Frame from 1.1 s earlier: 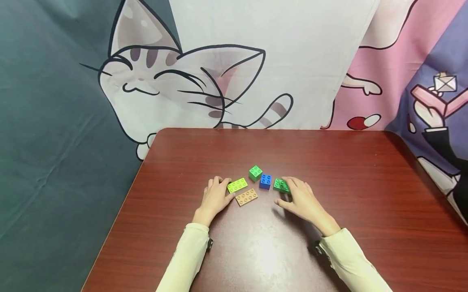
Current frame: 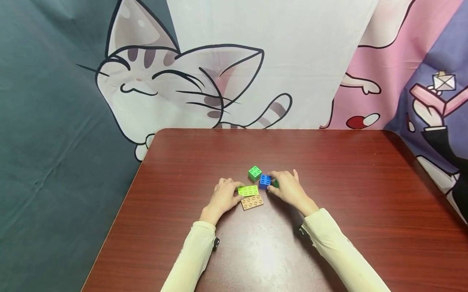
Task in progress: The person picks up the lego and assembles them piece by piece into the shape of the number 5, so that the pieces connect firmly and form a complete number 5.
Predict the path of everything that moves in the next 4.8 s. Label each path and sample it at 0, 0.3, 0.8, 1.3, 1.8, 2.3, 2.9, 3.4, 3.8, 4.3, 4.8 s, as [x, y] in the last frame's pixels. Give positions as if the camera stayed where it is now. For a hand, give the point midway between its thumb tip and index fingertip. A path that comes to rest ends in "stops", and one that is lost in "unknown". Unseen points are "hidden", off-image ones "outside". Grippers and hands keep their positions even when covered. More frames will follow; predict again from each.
lime green flat lego plate: [248, 191] [252, 192] [258, 194] [257, 194] stops
tan flat lego plate: [252, 202] [256, 204] [260, 206] stops
left hand: [243, 193] [247, 195] [253, 196] [254, 196] [253, 196] [261, 190] stops
right hand: [268, 182] [270, 182] [271, 184] [268, 188] stops

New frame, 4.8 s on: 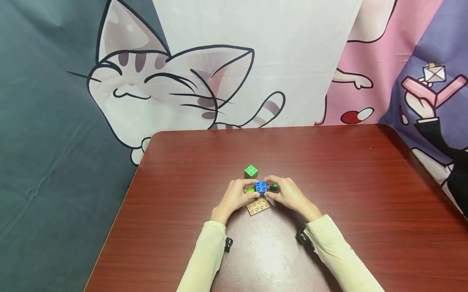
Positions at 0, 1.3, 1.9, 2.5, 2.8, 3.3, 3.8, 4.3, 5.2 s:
long green lego brick: [274, 187] [274, 187] [281, 184] [280, 180] [273, 175] [262, 179] [259, 183] stops
right hand: [264, 190] [266, 188] [284, 183] [288, 186] [280, 180] [269, 183] stops

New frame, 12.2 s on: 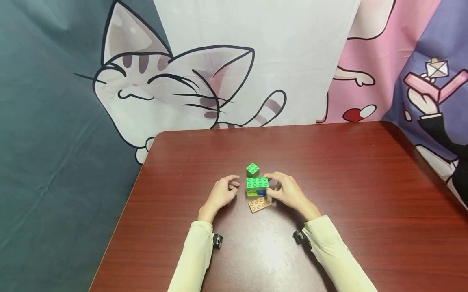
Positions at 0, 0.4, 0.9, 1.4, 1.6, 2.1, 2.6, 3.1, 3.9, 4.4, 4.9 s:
left hand: [238, 183] [240, 178] [249, 174] [251, 173] [246, 170] [243, 172] [247, 172] [249, 177] [251, 181] [241, 176] [245, 177]

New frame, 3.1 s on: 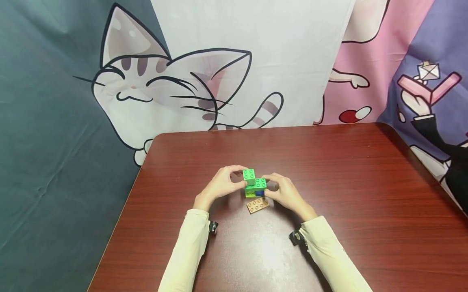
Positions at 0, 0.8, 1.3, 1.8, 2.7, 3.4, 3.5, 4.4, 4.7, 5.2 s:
left hand: [247, 178] [249, 182] [239, 177] [243, 178] [243, 179] [243, 181] [242, 182] [243, 179] [241, 175] [245, 169]

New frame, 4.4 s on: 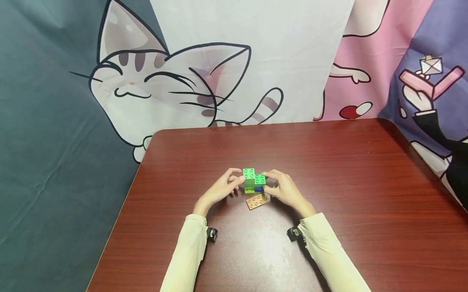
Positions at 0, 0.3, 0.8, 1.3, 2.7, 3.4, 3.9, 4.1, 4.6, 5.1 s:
left hand: [242, 176] [240, 172] [244, 165] [246, 166] [246, 167] [246, 167] [246, 168] [246, 167] [241, 167] [241, 186]

